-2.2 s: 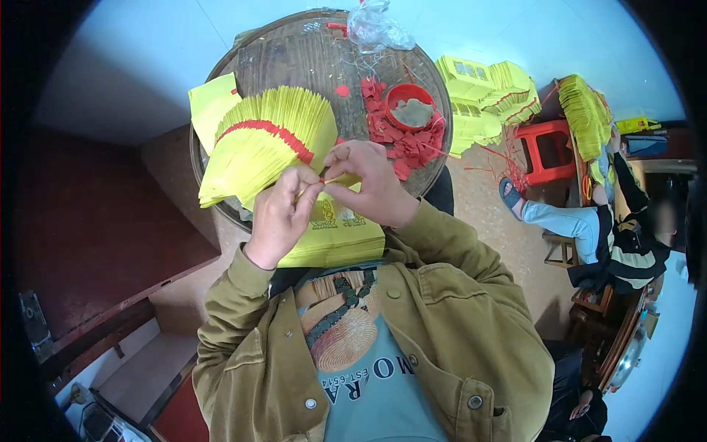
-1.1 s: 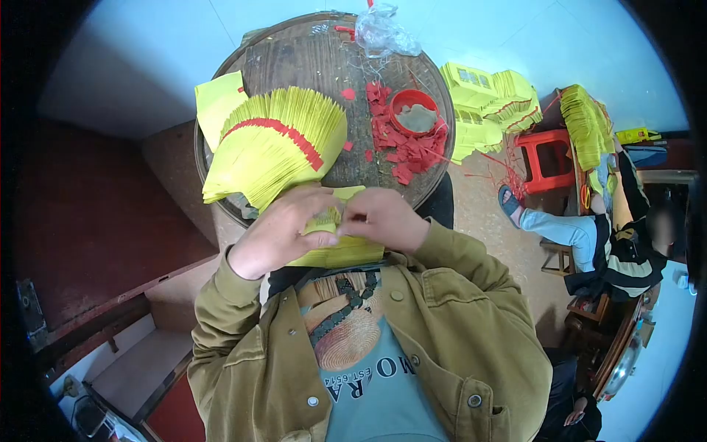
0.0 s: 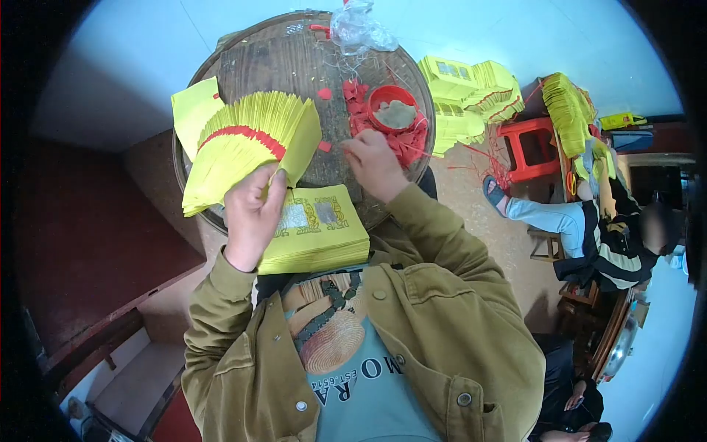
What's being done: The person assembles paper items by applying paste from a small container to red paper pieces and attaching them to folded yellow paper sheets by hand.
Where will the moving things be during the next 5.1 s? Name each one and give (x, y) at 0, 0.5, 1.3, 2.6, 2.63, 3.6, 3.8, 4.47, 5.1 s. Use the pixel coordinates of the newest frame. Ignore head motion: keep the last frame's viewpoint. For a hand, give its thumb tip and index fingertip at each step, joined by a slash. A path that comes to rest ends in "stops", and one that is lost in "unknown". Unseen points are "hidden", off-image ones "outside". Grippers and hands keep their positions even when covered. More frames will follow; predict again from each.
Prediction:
yellow paper sheet: (298, 149) (305, 146) (310, 187) (319, 181) (316, 182) (317, 150) (317, 150) hidden hidden
yellow paper sheet: (312, 213) (312, 213) (312, 213) (312, 213) (312, 213) (310, 208) (311, 210) (313, 156) (320, 170)
small red paper piece: (325, 146) (344, 156) hidden (309, 187) (308, 188) hidden hidden hidden hidden
small red paper piece: hidden hidden hidden hidden hidden hidden hidden (344, 178) (308, 191)
left hand: (281, 176)/(283, 170) (286, 176)/(288, 169) (307, 197)/(308, 187) (300, 203)/(304, 186) (307, 219)/(314, 203) (297, 201)/(303, 184) (302, 205)/(305, 195) (291, 182)/(293, 175) (298, 196)/(301, 186)
right hand: (350, 154)/(343, 145) (346, 160)/(344, 150) (320, 189)/(318, 187) (328, 177)/(328, 163) (329, 176)/(329, 163) (327, 205)/(326, 195) (319, 201)/(311, 188) (352, 181)/(349, 173) (309, 198)/(308, 191)

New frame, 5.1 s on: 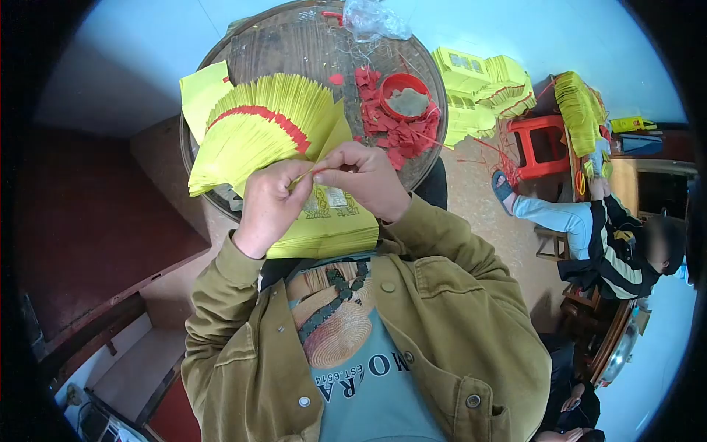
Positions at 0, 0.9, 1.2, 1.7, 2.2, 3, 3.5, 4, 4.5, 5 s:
yellow paper sheet: (331, 149) (334, 174) (331, 174) (328, 171) (326, 173) (325, 174) (328, 135) (328, 135) (328, 135) hidden
yellow paper sheet: (327, 207) (327, 207) (327, 207) (327, 207) (327, 207) (327, 207) (333, 202) (325, 199) (319, 189) (324, 134)
left hand: (307, 177)/(311, 167) (317, 189)/(311, 178) (316, 186)/(306, 171) (312, 176)/(309, 171) (316, 180)/(313, 176) (310, 185)/(316, 174) (319, 218)/(330, 193) (321, 219)/(323, 182) (308, 187)/(311, 176) (303, 168)/(303, 169)
right hand: (318, 179)/(318, 173) (336, 179)/(330, 150) (328, 183)/(325, 157) (331, 179)/(334, 158) (333, 181)/(331, 162) (345, 169)/(342, 164) (344, 191)/(347, 179) (338, 188)/(340, 181) (330, 185)/(328, 178) (380, 131)/(381, 124)

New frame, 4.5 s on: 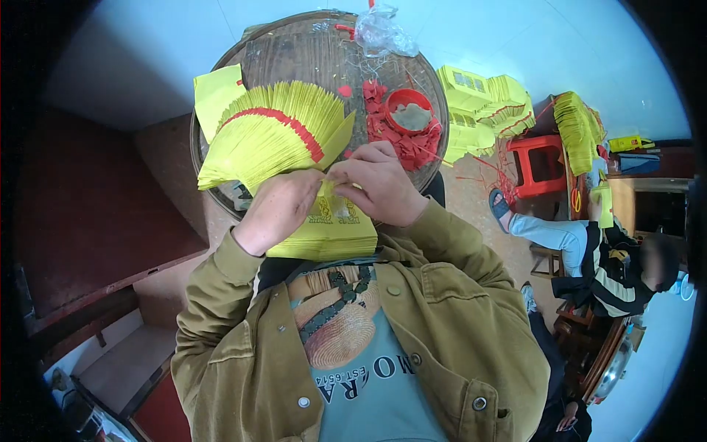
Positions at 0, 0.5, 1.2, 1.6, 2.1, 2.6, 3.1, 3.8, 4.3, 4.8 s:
yellow paper sheet: (328, 190) (335, 140) (328, 137) (329, 135) (329, 135) (338, 144) (339, 158) (334, 179) (333, 172) (340, 177)
small red paper piece: (358, 170) (358, 170) (358, 170) (358, 170) (358, 170) (345, 172) (319, 174) stops
left hand: (316, 190)/(319, 179) (313, 171)/(312, 172) (309, 167)/(308, 166) (308, 167)/(308, 161) (306, 165)/(304, 161) (310, 172)/(310, 166) (319, 181)/(320, 174) (326, 186)/(316, 174) (319, 178)/(318, 178) (317, 175)/(314, 177)
right hand: (337, 188)/(336, 181) (386, 142)/(387, 135) (370, 184)/(369, 175) (384, 176)/(381, 165) (374, 181)/(367, 169) (347, 174)/(347, 173) (323, 178)/(331, 171) (331, 188)/(328, 162) (337, 182)/(337, 162) (350, 174)/(348, 164)

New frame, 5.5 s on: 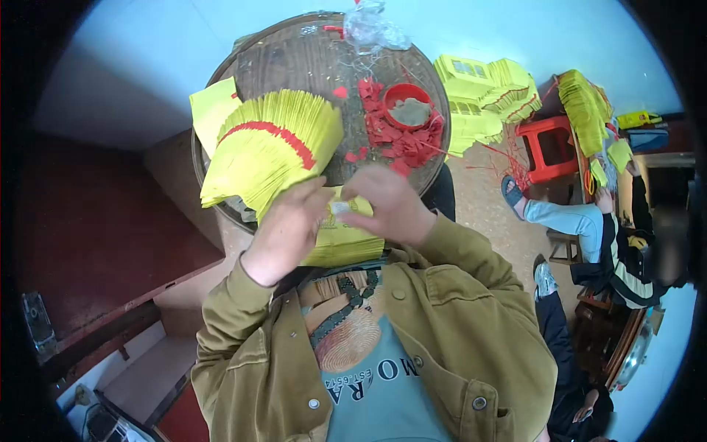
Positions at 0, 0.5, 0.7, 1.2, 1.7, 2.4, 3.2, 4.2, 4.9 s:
yellow paper sheet: (337, 212) (335, 206) (330, 199) (336, 202) (322, 192) (321, 144) (316, 142) (337, 195) (331, 185)
small red paper piece: (351, 157) (351, 157) (351, 157) (351, 157) (351, 157) (351, 157) (353, 157) (321, 193) (317, 185)
left hand: (322, 216)/(330, 195) (332, 233)/(330, 185) (331, 224)/(326, 183) (324, 217)/(328, 179) (308, 189)/(312, 179) (288, 171)/(290, 177) (287, 172)/(289, 162) (323, 207)/(321, 196) (316, 191)/(310, 185)
right hand: (347, 206)/(351, 193) (342, 202)/(345, 191) (342, 199)/(346, 186) (342, 188)/(342, 184) (341, 185)/(334, 182) (400, 120)/(402, 105) (369, 161)/(354, 156) (337, 191)/(330, 166) (329, 193)/(325, 171)

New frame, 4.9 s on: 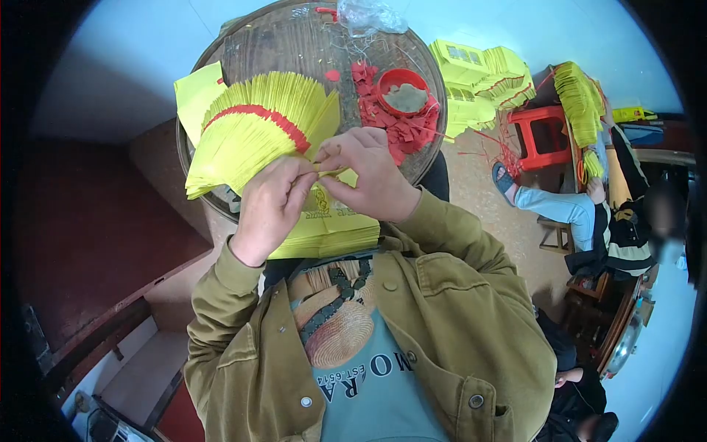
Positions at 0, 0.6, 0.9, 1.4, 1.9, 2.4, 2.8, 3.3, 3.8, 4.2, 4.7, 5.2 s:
fanned stack of folded yellow papers with red tabs: (256, 127) (256, 127) (250, 130) (224, 141) (228, 145) (226, 177) stops
stack of flat yellow printed sheets: (329, 230) (329, 230) (329, 230) (329, 230) (311, 221) (315, 231) stops
yellow paper sheet: (326, 170) (325, 151) (323, 135) hidden hidden hidden hidden hidden hidden hidden hidden hidden
yellow paper sheet: (327, 206) (327, 206) (327, 206) (327, 206) (311, 201) (311, 208) (316, 202) (315, 193) (311, 186) (299, 191) (281, 151) (286, 156)
left hand: (311, 177)/(304, 170) (302, 186)/(299, 153) (267, 173)/(260, 153) (242, 178)/(215, 152) (261, 243)/(272, 225) (275, 267)/(265, 239) (287, 221)/(295, 197) (309, 212)/(305, 189) (285, 203)/(287, 189) (279, 196)/(275, 201) (269, 180)/(269, 189) (272, 182)/(272, 177)
right hand: (325, 179)/(321, 155) (347, 147)/(340, 129) (340, 157)/(353, 124) (274, 146)/(281, 108) (279, 144)/(282, 110) (279, 166)/(276, 135) (309, 183)/(306, 171) (311, 186)/(313, 180) (306, 177)/(304, 175) (308, 189)/(297, 185) (333, 112)/(332, 107) (335, 123)/(331, 116)

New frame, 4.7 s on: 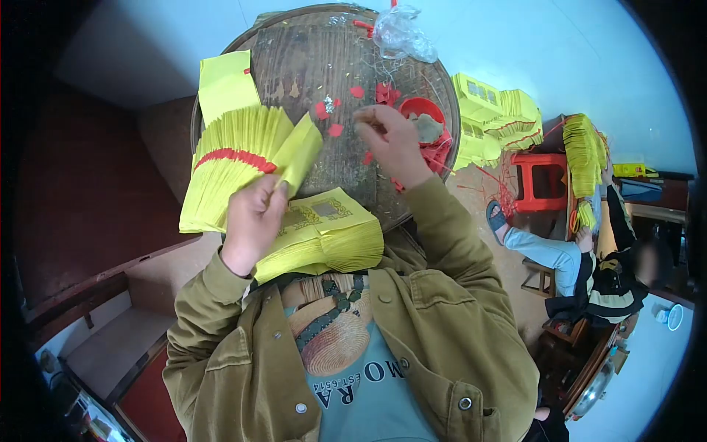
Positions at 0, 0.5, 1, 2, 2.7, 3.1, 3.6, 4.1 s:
yellow paper sheet: (298, 157) (301, 161) (305, 193) (312, 193) (306, 184) (300, 148) stops
yellow paper sheet: (315, 215) (315, 215) (315, 215) (315, 215) (315, 215) (322, 216) (306, 200) (335, 188)
small red paper piece: (336, 130) (338, 141) (307, 189) hidden (299, 199) hidden hidden hidden
left hand: (284, 184)/(282, 193) (286, 186)/(286, 181) (299, 200)/(298, 197) (300, 198)/(294, 195) (318, 242)/(323, 219) (313, 236)/(310, 205) (296, 196)/(297, 194) (299, 208)/(302, 205)
right hand: (357, 129)/(356, 124) (353, 139)/(351, 132) (312, 193)/(316, 191) (316, 195)/(316, 189) (325, 173)/(326, 167) (330, 223)/(331, 215) (325, 191)/(324, 190) (342, 167)/(344, 153)

